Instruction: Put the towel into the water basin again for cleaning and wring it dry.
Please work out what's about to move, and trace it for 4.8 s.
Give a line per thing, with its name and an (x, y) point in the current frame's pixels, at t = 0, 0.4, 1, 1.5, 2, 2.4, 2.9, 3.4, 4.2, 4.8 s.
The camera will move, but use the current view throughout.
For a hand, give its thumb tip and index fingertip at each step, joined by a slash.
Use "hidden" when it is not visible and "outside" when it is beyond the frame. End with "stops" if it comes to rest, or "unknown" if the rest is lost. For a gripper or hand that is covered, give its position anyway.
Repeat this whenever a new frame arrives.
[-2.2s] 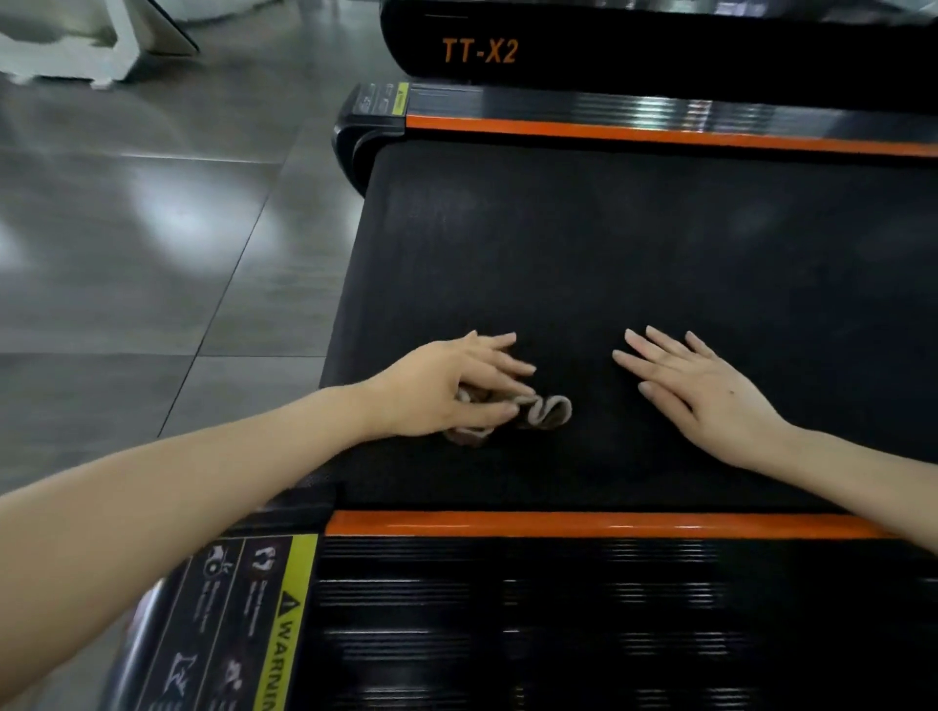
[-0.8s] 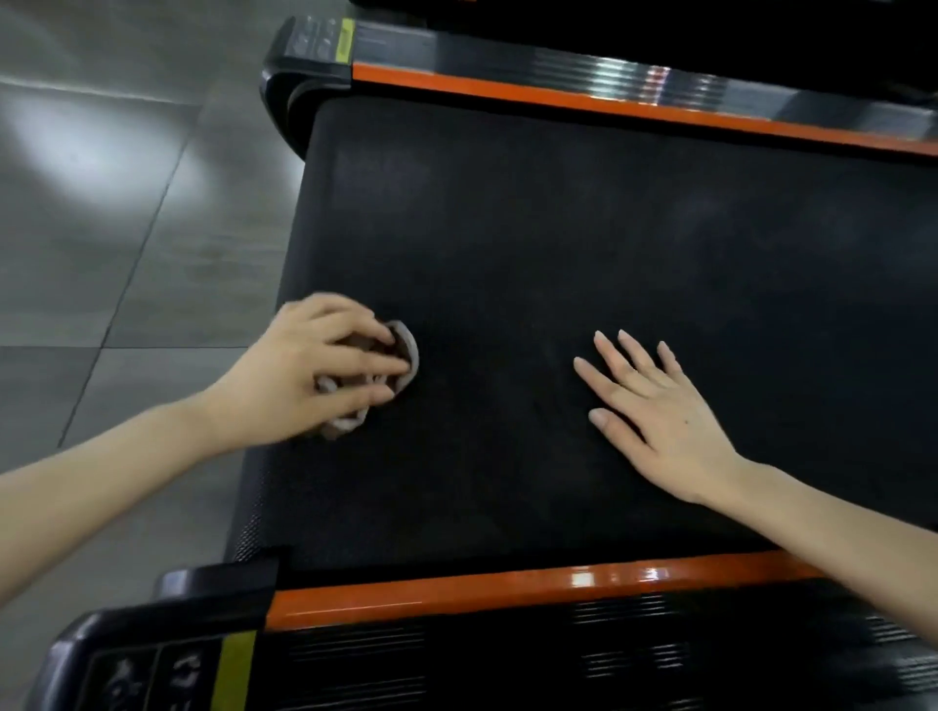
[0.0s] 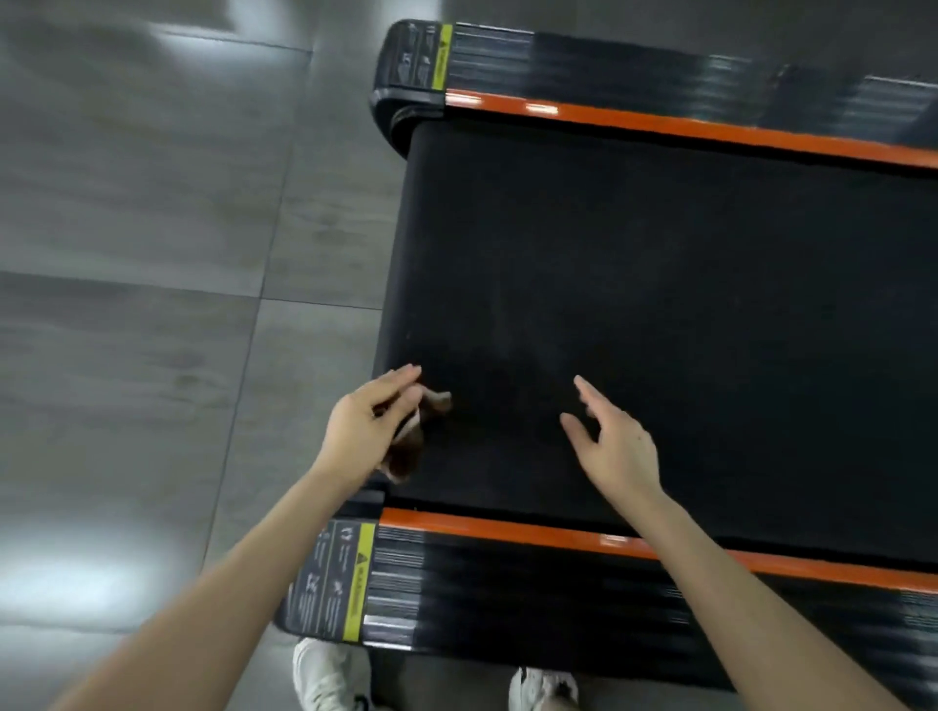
brown towel with white trim: (410, 431) (219, 484) outside outside outside outside outside outside outside outside
left hand: (415, 390)/(418, 363) (221, 410)/(184, 403) outside outside outside outside outside outside outside outside
right hand: (563, 415)/(577, 373) (200, 496)/(253, 354) outside outside outside outside outside outside outside outside

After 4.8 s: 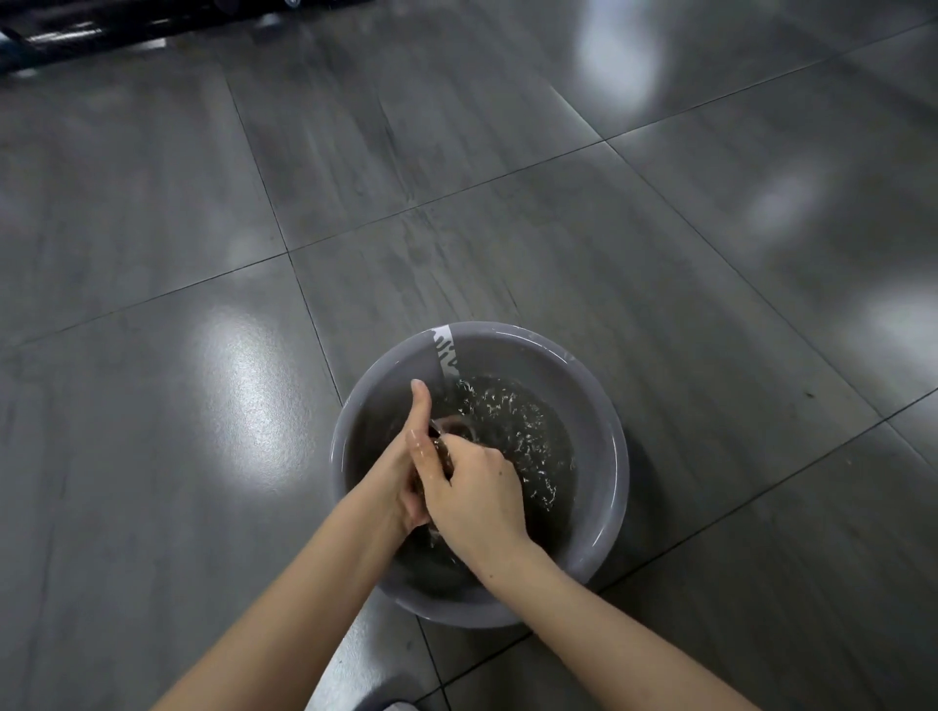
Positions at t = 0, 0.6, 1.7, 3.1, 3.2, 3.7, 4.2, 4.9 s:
brown towel with white trim: (446, 454) (468, 464) (467, 432) (461, 423) (462, 420) (488, 436) outside hidden
left hand: (430, 380)/(477, 437) (442, 400)/(431, 397) (412, 332)/(435, 383) (447, 379)/(464, 393) (449, 381)/(464, 389) (491, 360)/(503, 380) (926, 292)/(847, 311) unknown
right hand: (410, 431)/(434, 484) (508, 463)/(496, 436) (514, 392)/(477, 388) (497, 393)/(470, 429) (492, 391)/(467, 428) (498, 405)/(496, 419) outside unknown

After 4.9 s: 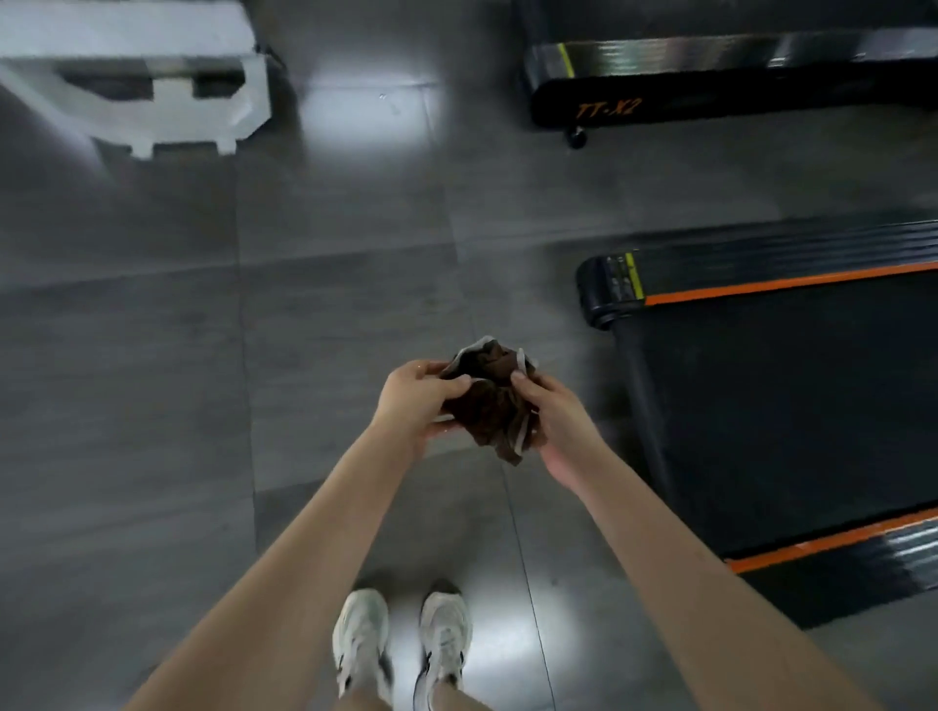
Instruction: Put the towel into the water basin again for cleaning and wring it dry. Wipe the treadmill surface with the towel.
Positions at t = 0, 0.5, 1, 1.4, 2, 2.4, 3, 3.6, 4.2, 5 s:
brown towel with white trim: (491, 399) (663, 135) (746, 47) (749, 5) outside (785, 7) (790, 28) (817, 16) (818, 21) (893, 19)
left hand: (468, 380)/(460, 368) (636, 117)/(634, 101) (729, 24)/(725, 28) outside outside outside (749, 30)/(736, 23) (753, 22)/(737, 18) outside outside
right hand: (512, 379)/(499, 375) (689, 124)/(678, 130) (768, 35)/(756, 41) outside/(758, 4) outside (786, 2)/(788, 6) (792, 28)/(780, 26) (815, 15)/(805, 12) (819, 17)/(810, 14) (890, 14)/(884, 7)

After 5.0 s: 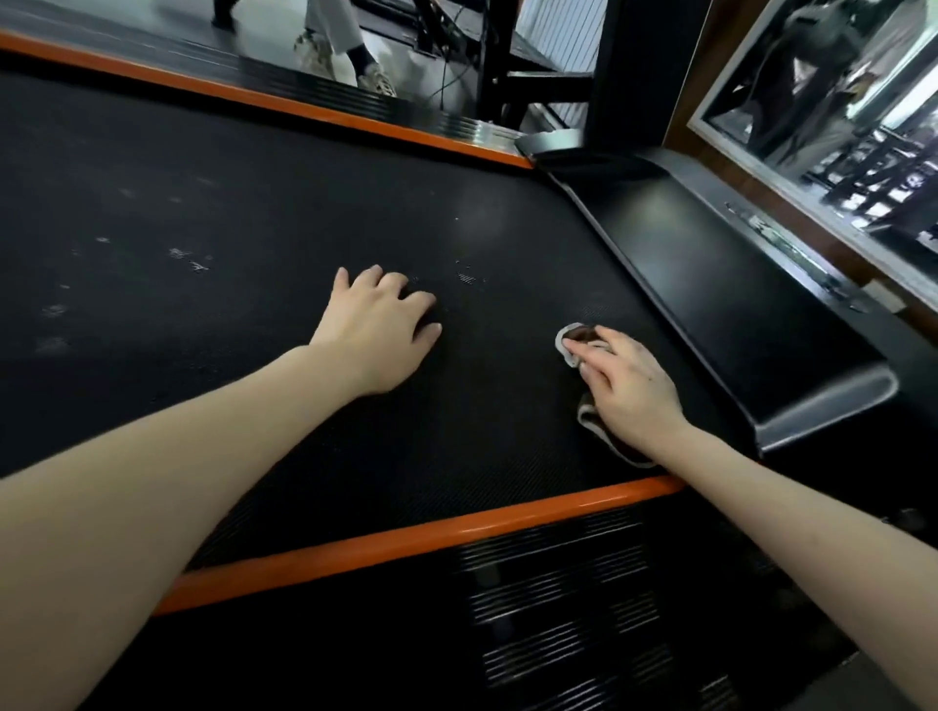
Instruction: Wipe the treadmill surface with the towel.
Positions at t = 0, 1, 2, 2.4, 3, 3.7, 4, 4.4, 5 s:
brown towel with white trim: (595, 378) (600, 293) (561, 249) (501, 283) (531, 206) (459, 176) (537, 190) (503, 188) (552, 218)
left hand: (439, 319)/(433, 291) (440, 284)/(427, 273) (420, 226)/(411, 203) (416, 226)/(400, 211) stops
right hand: (581, 363)/(564, 340) (598, 279)/(577, 269) (549, 248)/(543, 239) (502, 299)/(484, 289) (518, 202)/(512, 198) (444, 169)/(446, 172) (527, 185)/(525, 187) (466, 163)/(468, 168) (548, 217)/(533, 205)

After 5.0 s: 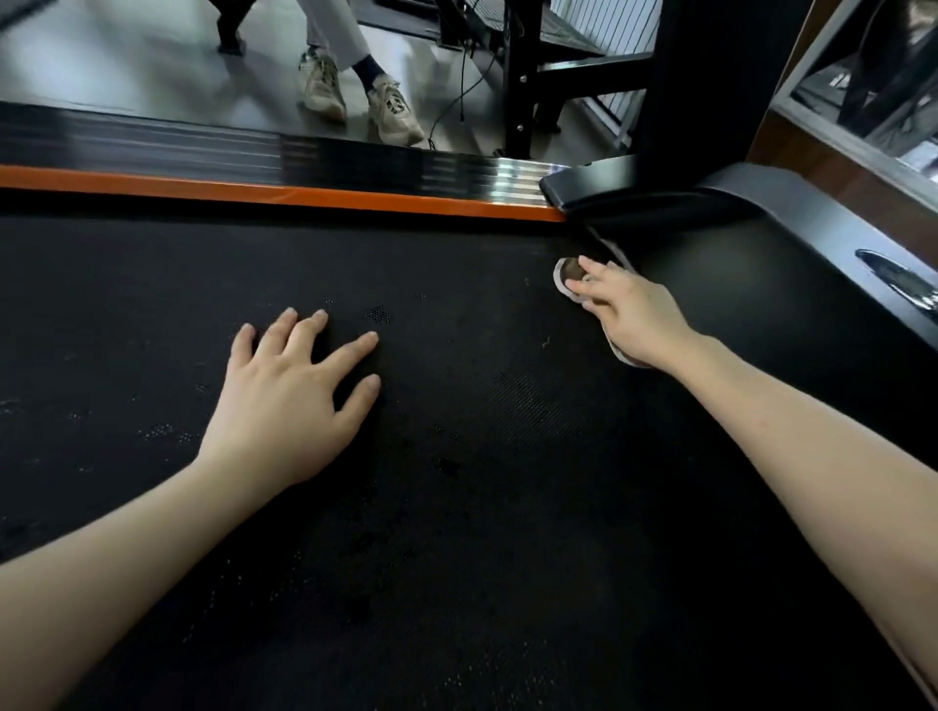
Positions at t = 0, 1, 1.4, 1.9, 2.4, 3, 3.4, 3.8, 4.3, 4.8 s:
brown towel with white trim: (591, 298) (572, 427) (581, 392) (502, 523) (468, 391) (377, 426) (353, 300) (455, 277) (546, 288) (583, 481)
left hand: (375, 376)/(368, 334) (375, 371)/(367, 328) (375, 376)/(366, 332) (364, 383)/(357, 336) (294, 439)/(301, 375) (298, 436)/(303, 382) (296, 434)/(307, 377) (301, 437)/(307, 383) (296, 436)/(304, 379) (297, 441)/(304, 375)
right hand: (585, 298)/(564, 279) (575, 443)/(546, 426) (574, 383)/(551, 370) (473, 571)/(463, 521) (444, 399)/(440, 396) (369, 457)/(352, 443) (341, 303)/(335, 311) (420, 231)/(426, 238) (531, 282)/(524, 280) (592, 503)/(560, 481)

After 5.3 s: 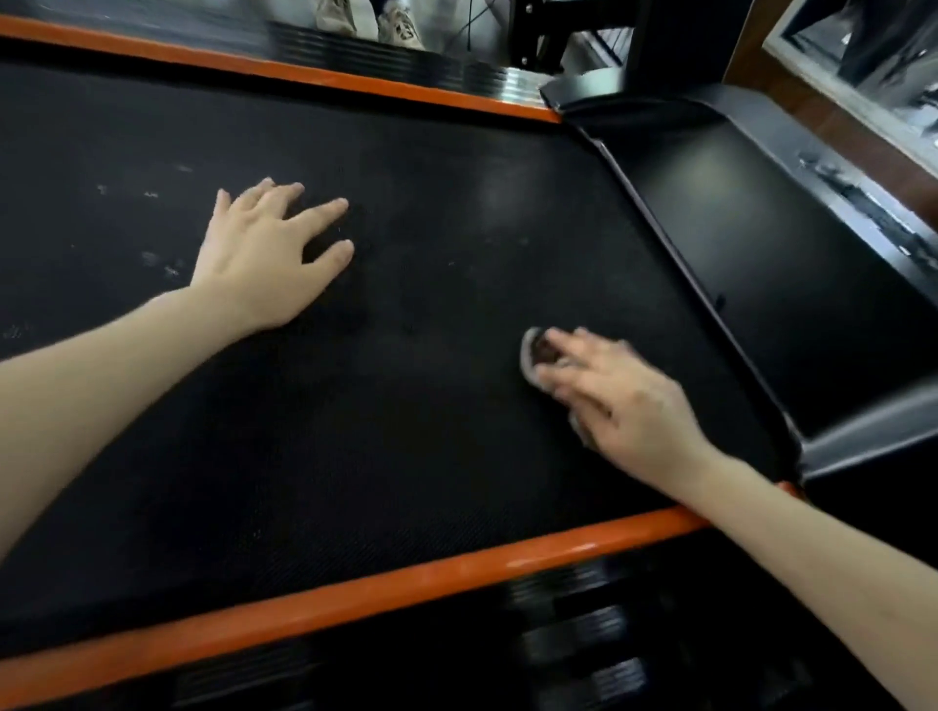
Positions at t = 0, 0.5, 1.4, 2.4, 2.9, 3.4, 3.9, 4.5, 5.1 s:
brown towel with white trim: (563, 374) (378, 430) (404, 402) (342, 272) (306, 202) (304, 164) (298, 134) (270, 231) (326, 244)
left hand: (351, 244)/(343, 202) (304, 340)/(323, 295) (274, 303)/(274, 260) (231, 214)/(236, 186) (234, 215)/(237, 193) (236, 222)/(238, 202) (235, 224)/(237, 206) (226, 213)/(235, 188) (140, 246)/(152, 215)
right hand: (562, 387)/(541, 370) (356, 447)/(337, 425) (403, 429)/(384, 409) (338, 289)/(320, 282) (305, 223)/(286, 220) (299, 168)/(290, 167) (288, 137)/(274, 129) (275, 250)/(261, 237) (305, 262)/(319, 236)

